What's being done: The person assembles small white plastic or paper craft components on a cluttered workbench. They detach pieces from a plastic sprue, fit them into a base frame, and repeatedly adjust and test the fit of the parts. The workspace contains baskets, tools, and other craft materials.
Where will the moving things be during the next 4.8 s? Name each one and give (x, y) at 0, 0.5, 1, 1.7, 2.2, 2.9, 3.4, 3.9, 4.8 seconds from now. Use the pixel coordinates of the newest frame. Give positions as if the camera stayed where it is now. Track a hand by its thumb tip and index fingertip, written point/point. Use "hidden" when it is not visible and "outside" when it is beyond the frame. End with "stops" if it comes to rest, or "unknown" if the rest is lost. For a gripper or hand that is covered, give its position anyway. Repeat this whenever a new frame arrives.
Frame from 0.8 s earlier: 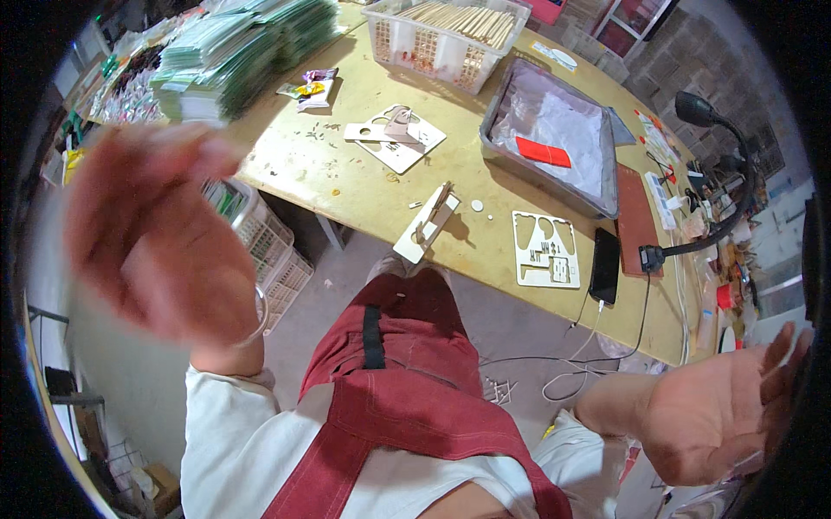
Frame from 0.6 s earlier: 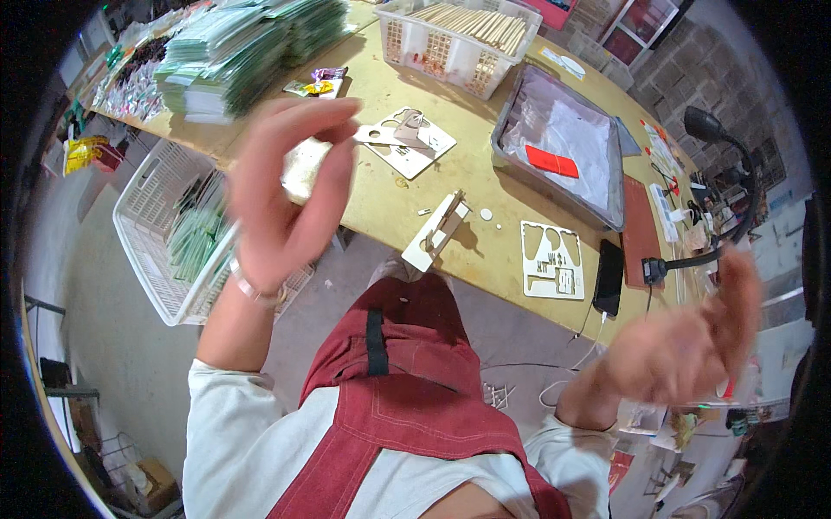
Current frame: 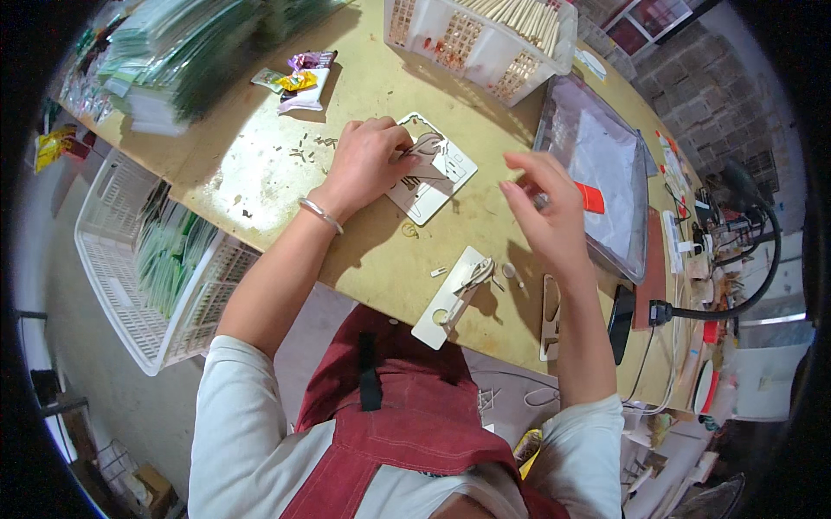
small white craft piece: (540, 200) (449, 146) (445, 160) (440, 158) (437, 160) (435, 151) hidden hidden hidden
left hand: (412, 161)/(404, 153) (419, 163)/(404, 157) (417, 165)/(405, 158) (417, 166)/(405, 158) (418, 166)/(405, 159) (419, 164)/(406, 157) (417, 166)/(404, 158) (412, 149)/(410, 130) (446, 310)/(448, 292)
right hand: (508, 188)/(506, 158) (456, 157)/(457, 143) (446, 163)/(452, 161) (440, 161)/(442, 170) (439, 160)/(437, 172) (439, 162)/(448, 159) (446, 146)/(452, 154) (515, 282)/(527, 268) (491, 278)/(499, 272)

